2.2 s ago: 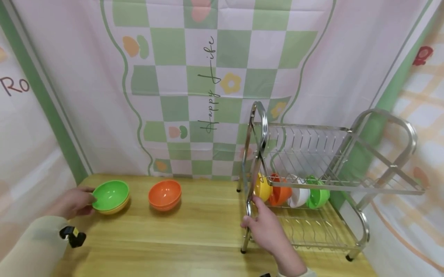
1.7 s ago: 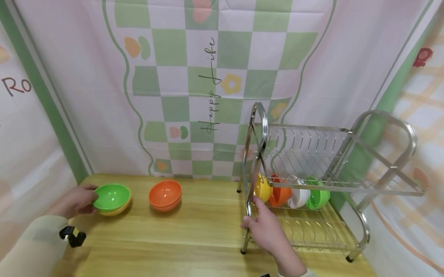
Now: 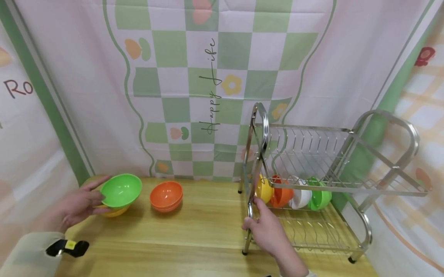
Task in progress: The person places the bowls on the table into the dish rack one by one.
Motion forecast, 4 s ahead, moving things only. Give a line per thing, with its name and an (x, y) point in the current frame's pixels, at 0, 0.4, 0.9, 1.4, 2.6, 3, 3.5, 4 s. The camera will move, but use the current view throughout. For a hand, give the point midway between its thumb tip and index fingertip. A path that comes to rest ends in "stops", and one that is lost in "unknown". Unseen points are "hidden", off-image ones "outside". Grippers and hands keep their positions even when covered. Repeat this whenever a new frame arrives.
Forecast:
green plastic bowl: (121, 191) (136, 198) (155, 211) (176, 226) (213, 241) (219, 243) (268, 242) (286, 217)
left hand: (120, 185) (136, 192) (154, 204) (174, 218) (208, 231) (215, 232) (233, 220) (254, 210)
right hand: (257, 206) (256, 206) (256, 206) (256, 205) (236, 226) (241, 229) (285, 227) (295, 210)

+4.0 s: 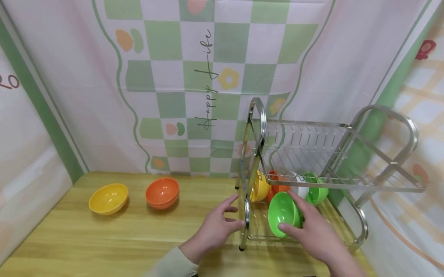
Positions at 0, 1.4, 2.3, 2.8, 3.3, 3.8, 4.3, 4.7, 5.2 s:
green plastic bowl: (284, 214) (264, 214) (260, 209) (272, 209) stops
left hand: (252, 207) (257, 207) (255, 209) (200, 195) (155, 184) (160, 191) (159, 189) (159, 185) (160, 182)
right hand: (292, 207) (271, 207) (265, 198) (256, 200) stops

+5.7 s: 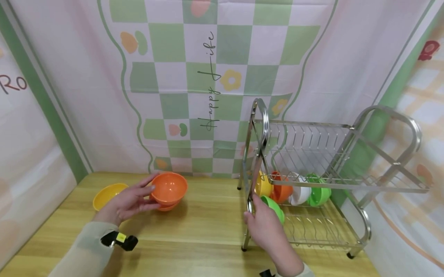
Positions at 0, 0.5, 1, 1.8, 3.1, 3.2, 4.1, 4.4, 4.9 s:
orange plastic bowl: (169, 189) (173, 195) (179, 211) (195, 225) (251, 227) (256, 227) (304, 213) (315, 209) (313, 211)
left hand: (166, 180) (169, 188) (174, 204) (189, 214) (230, 207) (235, 206) (259, 203) stops
right hand: (258, 201) (258, 201) (257, 201) (235, 218) (270, 219) (276, 219) (325, 212) (334, 207) (324, 210)

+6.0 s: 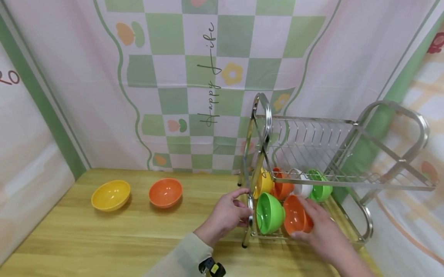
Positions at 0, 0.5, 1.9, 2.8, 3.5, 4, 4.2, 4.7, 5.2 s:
left hand: (261, 200) (261, 200) (261, 200) (182, 180) (159, 187) (161, 194) (162, 194) stops
right hand: (303, 214) (297, 212) (314, 197) (273, 194) (259, 196) stops

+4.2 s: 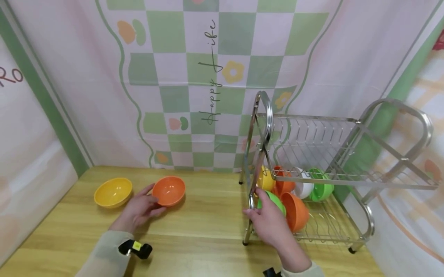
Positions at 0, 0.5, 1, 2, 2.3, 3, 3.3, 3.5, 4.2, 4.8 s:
orange plastic bowl: (169, 191) (171, 192) (171, 193) (177, 197) (183, 199) (197, 208) (201, 210) (205, 212) (216, 220) (239, 219)
left hand: (164, 192) (165, 193) (166, 192) (172, 191) (178, 194) (192, 200) (195, 202) (199, 204) (210, 210) (220, 196)
right hand: (258, 197) (259, 197) (260, 197) (260, 197) (259, 197) (260, 199) (247, 209) (238, 207) (236, 209) (257, 207)

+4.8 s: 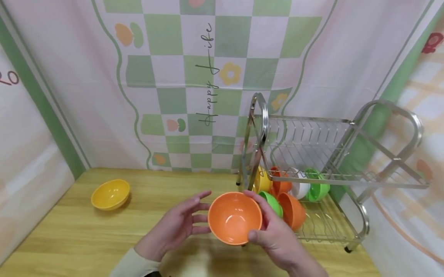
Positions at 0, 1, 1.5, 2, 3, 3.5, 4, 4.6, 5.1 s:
orange plastic bowl: (235, 219) (312, 204) (331, 203) (330, 207) (314, 213) (311, 212) stops
left hand: (217, 197) (257, 199) stops
right hand: (254, 207) (332, 198) (347, 198) (342, 204) (317, 212) (314, 211) (317, 210) (321, 201) (283, 193)

